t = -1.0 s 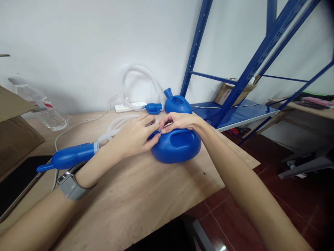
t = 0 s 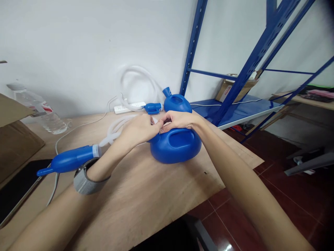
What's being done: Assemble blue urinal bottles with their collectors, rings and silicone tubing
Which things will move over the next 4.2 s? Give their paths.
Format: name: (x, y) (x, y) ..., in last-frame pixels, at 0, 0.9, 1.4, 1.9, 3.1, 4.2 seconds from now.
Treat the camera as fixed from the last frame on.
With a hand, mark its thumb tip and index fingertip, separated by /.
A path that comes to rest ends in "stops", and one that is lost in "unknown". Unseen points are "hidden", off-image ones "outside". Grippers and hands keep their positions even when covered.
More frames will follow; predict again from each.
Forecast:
blue urinal bottle: (176, 145) (176, 146) (174, 146) (174, 141) (166, 142) (166, 142)
blue collector with handle: (72, 159) (72, 159) (72, 159) (74, 156) (58, 156) (57, 156)
white silicone tubing with cap: (116, 128) (118, 126) (111, 127) (131, 129) (138, 131) (138, 156)
left hand: (163, 122)/(153, 133) (158, 127)/(151, 132) (155, 125)/(151, 120) (87, 154)/(88, 142) (76, 156)/(51, 138) (79, 156)/(66, 143)
right hand: (160, 134)/(159, 131) (160, 135)/(160, 132) (159, 134)/(159, 131) (163, 127)/(163, 125) (151, 128)/(146, 122) (137, 108)/(132, 104)

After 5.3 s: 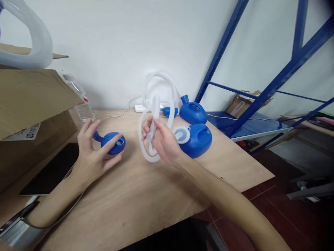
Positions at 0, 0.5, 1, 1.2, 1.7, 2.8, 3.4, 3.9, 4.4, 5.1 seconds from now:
blue collector with handle: (112, 143) (113, 144) (120, 150) (119, 151) (118, 151) hidden (119, 139) (118, 141) (116, 144) (119, 144)
white silicone tubing with cap: (154, 125) (165, 125) (165, 126) (165, 126) (164, 125) (165, 123) (166, 122) (164, 122) stops
left hand: (118, 150)/(121, 137) (121, 149)/(120, 134) (125, 154)/(133, 144) (125, 157)/(125, 152) (126, 157)/(124, 157) unknown
right hand: (151, 117)/(148, 121) (145, 133)/(140, 137) (148, 139)/(144, 140) (147, 143)/(143, 145) (146, 143)/(142, 146) (147, 139)/(142, 141) (154, 133)/(147, 136) (152, 138)/(149, 135) (151, 139)/(148, 138) (153, 134)/(149, 136)

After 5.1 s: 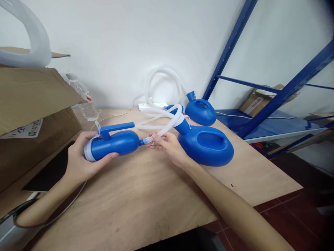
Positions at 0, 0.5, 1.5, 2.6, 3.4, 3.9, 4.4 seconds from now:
blue collector with handle: (114, 144) (113, 143) (114, 147) (105, 161) (106, 154) (107, 149) (111, 150)
left hand: (115, 150)/(99, 137) (114, 149)/(101, 137) (115, 153)/(104, 139) (103, 165)/(91, 146) unknown
right hand: (151, 134)/(148, 136) (146, 146)/(156, 150) (148, 145)/(147, 141) (140, 159)/(146, 152) (144, 157)/(146, 156) (152, 144)/(145, 140) (155, 141)/(150, 140)

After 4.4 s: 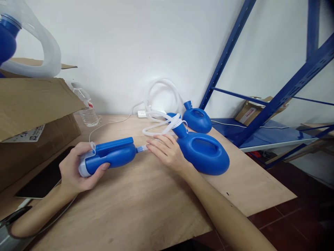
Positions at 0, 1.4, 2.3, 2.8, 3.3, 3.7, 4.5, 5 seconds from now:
blue collector with handle: (110, 156) (114, 156) (116, 161) (125, 161) (122, 156) (122, 157) (123, 157) (124, 160)
left hand: (106, 159)/(95, 147) (110, 160)/(100, 150) (114, 165)/(106, 159) (120, 174)/(119, 159) (119, 164)/(118, 150) (119, 166)/(118, 151) (120, 166)/(120, 150) (124, 172)/(127, 145)
right hand: (152, 147)/(147, 146) (149, 149)/(146, 148) (144, 152)/(143, 151) (150, 146)/(147, 141) (149, 144)/(146, 138) (145, 148)/(143, 137) (153, 137)/(153, 127) (147, 140)/(143, 140)

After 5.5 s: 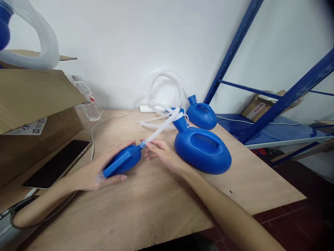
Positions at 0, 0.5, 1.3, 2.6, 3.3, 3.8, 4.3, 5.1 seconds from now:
blue collector with handle: (124, 160) (128, 152) (132, 150) (128, 147) (129, 147) (129, 148) (133, 151) (135, 150)
white silicone tubing with cap: (164, 119) (160, 119) (162, 120) (161, 120) (162, 120) (161, 121) (159, 117) (157, 119)
left hand: (125, 173)/(132, 142) (118, 162)/(141, 136) (123, 157)/(147, 136) (124, 154)/(137, 129) (128, 155)/(139, 128) (127, 156)/(140, 129) (121, 162)/(146, 133) (124, 162)/(146, 133)
right hand: (143, 144)/(138, 144) (148, 143)/(145, 142) (149, 141)/(146, 132) (149, 139)/(147, 137) (151, 137)/(152, 146) (151, 138)/(156, 149) (148, 139)/(151, 151) (150, 138)/(153, 148)

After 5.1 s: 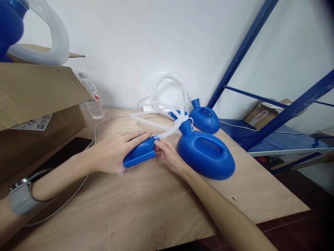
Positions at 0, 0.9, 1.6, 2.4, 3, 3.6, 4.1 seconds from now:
blue collector with handle: (138, 151) (134, 145) (134, 147) (140, 150) (130, 142) (118, 149) (128, 147)
white silicone tubing with cap: (163, 121) (166, 122) (167, 123) (167, 122) (171, 120) (164, 124) (168, 125)
left hand: (127, 163)/(151, 134) (133, 154)/(143, 129) (136, 154)/(143, 132) (137, 160)/(149, 139) (133, 153)/(139, 132) (120, 159)/(123, 138) (132, 156)/(129, 140)
right hand: (155, 140)/(156, 150) (157, 139)/(153, 148) (154, 142)/(154, 135) (156, 137)/(156, 137) (149, 142)/(148, 140) (201, 152)/(200, 133) (217, 159)/(217, 147)

